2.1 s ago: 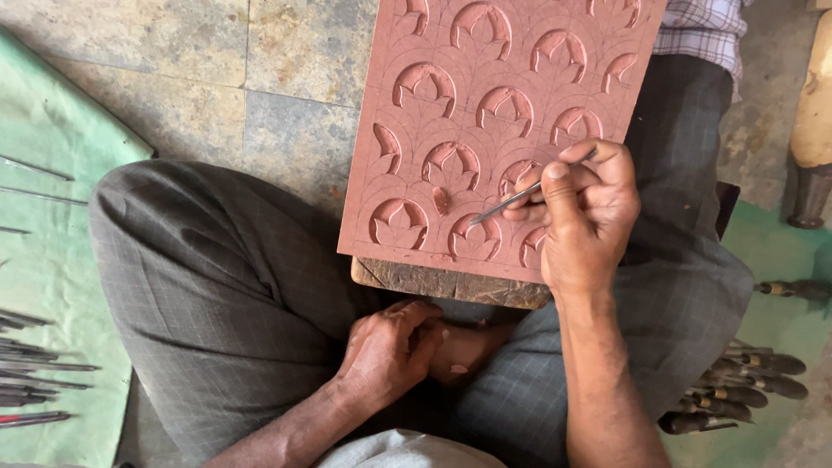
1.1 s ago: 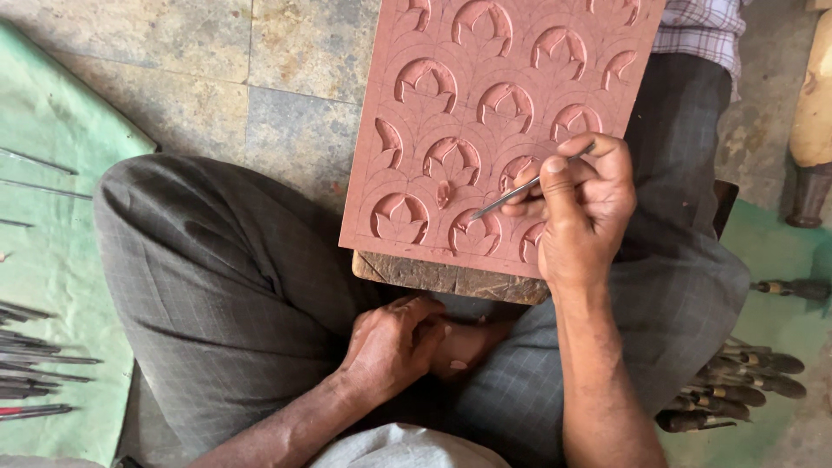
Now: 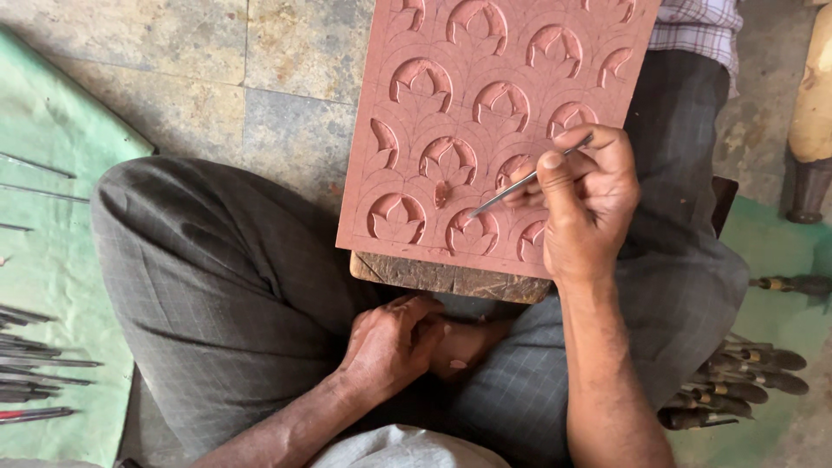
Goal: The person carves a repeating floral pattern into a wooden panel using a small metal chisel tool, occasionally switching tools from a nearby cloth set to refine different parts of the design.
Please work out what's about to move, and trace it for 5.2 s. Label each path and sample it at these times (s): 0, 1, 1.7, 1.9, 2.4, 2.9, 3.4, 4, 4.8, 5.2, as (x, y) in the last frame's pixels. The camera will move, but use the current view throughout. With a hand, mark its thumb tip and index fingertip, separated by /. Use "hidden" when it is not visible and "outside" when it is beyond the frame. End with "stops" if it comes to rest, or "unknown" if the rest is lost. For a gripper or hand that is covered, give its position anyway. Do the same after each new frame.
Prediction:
small metal carving chisel: (532, 177) (534, 175) (508, 185) (520, 180) (512, 183) (540, 134) (534, 134) (507, 156) (463, 176) (452, 152)
left hand: (439, 330)/(436, 313) (441, 330)/(437, 311) (441, 331)/(436, 312) (441, 331)/(436, 313) (441, 332)/(437, 313) (447, 297)/(426, 190) (453, 365)/(472, 349) (431, 335)/(425, 330) (464, 225)/(424, 130) (476, 154)/(452, 141)
right hand: (547, 152)/(563, 142) (548, 145)/(565, 140) (524, 157)/(536, 147) (534, 152)/(549, 136) (519, 154)/(527, 141) (564, 102)/(576, 81) (460, 88)/(465, 77) (508, 127)/(505, 124) (455, 166)/(454, 170) (624, 128)/(662, 73)

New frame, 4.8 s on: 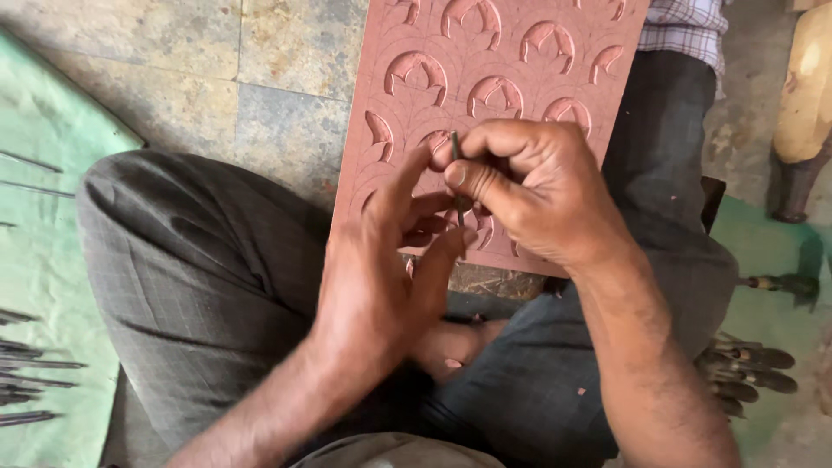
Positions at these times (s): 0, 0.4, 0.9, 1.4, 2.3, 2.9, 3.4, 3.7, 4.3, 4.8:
small metal carving chisel: (458, 185) (447, 162) (459, 164) (464, 166) (465, 167) (480, 179) (470, 157) (473, 159) (472, 161) (484, 167)
left hand: (459, 232)/(420, 140) (470, 164)/(447, 151) (460, 164)/(451, 156) (471, 165)/(446, 174) (464, 170)/(450, 165) (482, 165)/(469, 167) (475, 164)/(461, 147) (479, 159)/(463, 151) (479, 167)/(461, 160) (486, 161)/(476, 165)
right hand: (450, 175)/(449, 179) (611, 140)/(645, 89) (541, 276)/(557, 236) (546, 267)/(551, 238) stops

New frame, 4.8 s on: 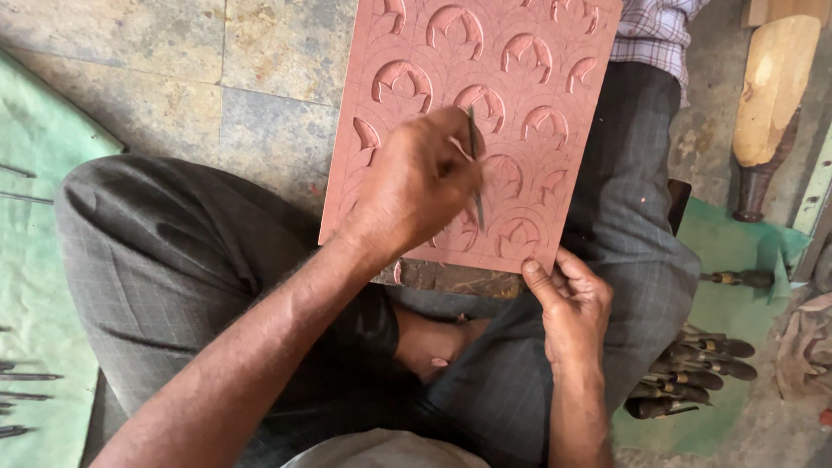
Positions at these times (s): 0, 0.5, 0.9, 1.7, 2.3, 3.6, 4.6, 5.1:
small metal carving chisel: (476, 169) (466, 162) (460, 164) (455, 166) hidden (469, 167) (469, 165) (465, 154)
left hand: (478, 163)/(469, 167) (459, 159)/(451, 155) (462, 169)/(449, 159) (466, 161)/(453, 159) (478, 325)/(468, 303) (474, 181)/(461, 166) (468, 172)/(459, 158) (474, 166)/(463, 151)

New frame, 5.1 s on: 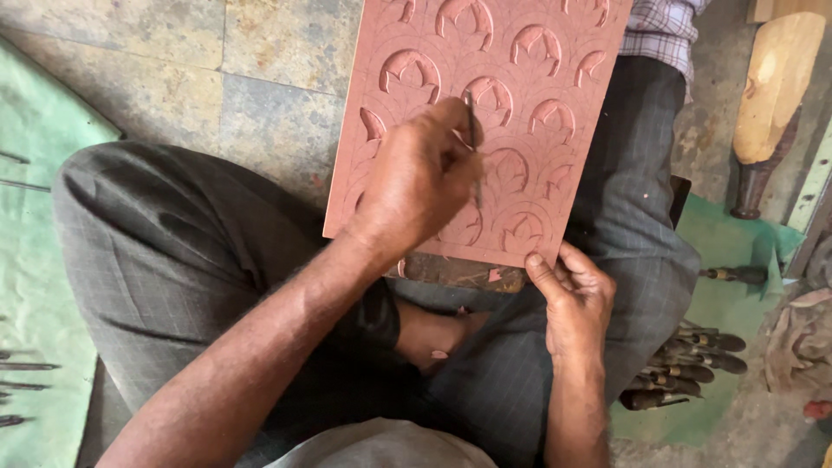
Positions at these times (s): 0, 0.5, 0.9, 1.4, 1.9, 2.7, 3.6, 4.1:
small metal carving chisel: (473, 151) (480, 160) (479, 166) (482, 160) (466, 155) (481, 164) (490, 233) (406, 335)
left hand: (482, 162)/(470, 147) (482, 173)/(469, 154) (479, 177)/(471, 168) (480, 173)/(471, 155) (470, 165)/(458, 151) (481, 173)/(475, 158) (475, 264)/(468, 262) (414, 345)/(407, 332)

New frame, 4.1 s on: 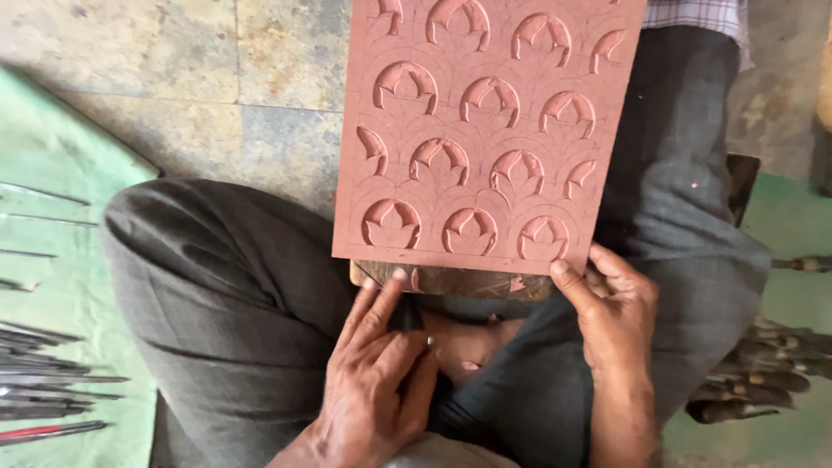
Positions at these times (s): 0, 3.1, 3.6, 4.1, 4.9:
small metal carving chisel: (429, 343) outside stops
thin dark metal chisel: (23, 252) (23, 252) (16, 247) (172, 210) (389, 158)
bunch of steel chisels: (36, 372) (36, 372) (36, 372) (36, 372) (76, 330)
left hand: (433, 353)/(426, 341) (48, 227)/(64, 236) (52, 228)/(73, 240) (156, 243)/(176, 244) (131, 226)/(22, 280)

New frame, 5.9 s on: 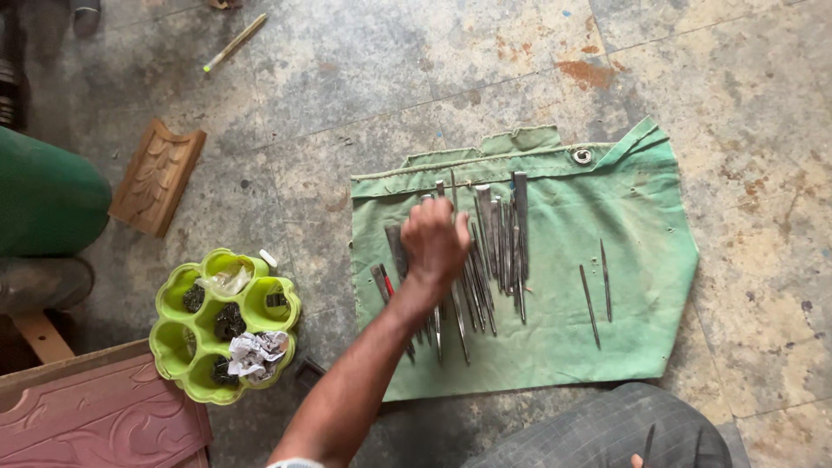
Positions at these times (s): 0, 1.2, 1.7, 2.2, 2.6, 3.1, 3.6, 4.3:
thin dark metal chisel: (647, 446) (581, 330) stops
slim pointed metal chisel: hidden (519, 363) (539, 283) stops
bunch of steel chisels: (455, 266) (386, 292) (386, 292) (427, 254) (430, 263) (424, 265) (442, 230) (442, 230)
dark flat-tipped chisel: (387, 302) (387, 302) (387, 302) (387, 302) (387, 302) (387, 302) (385, 279) (372, 249)
left hand: (466, 218)/(449, 215) (520, 371)/(533, 336) (544, 291)/(514, 279) (492, 312)/(467, 246) (523, 326)/(488, 252) (543, 339)/(502, 262) (384, 257)/(360, 260) (388, 257)/(371, 255)
right hand: (636, 439)/(635, 430) (564, 432)/(564, 408) outside outside outside outside (596, 446)/(605, 433) (610, 436)/(616, 437)

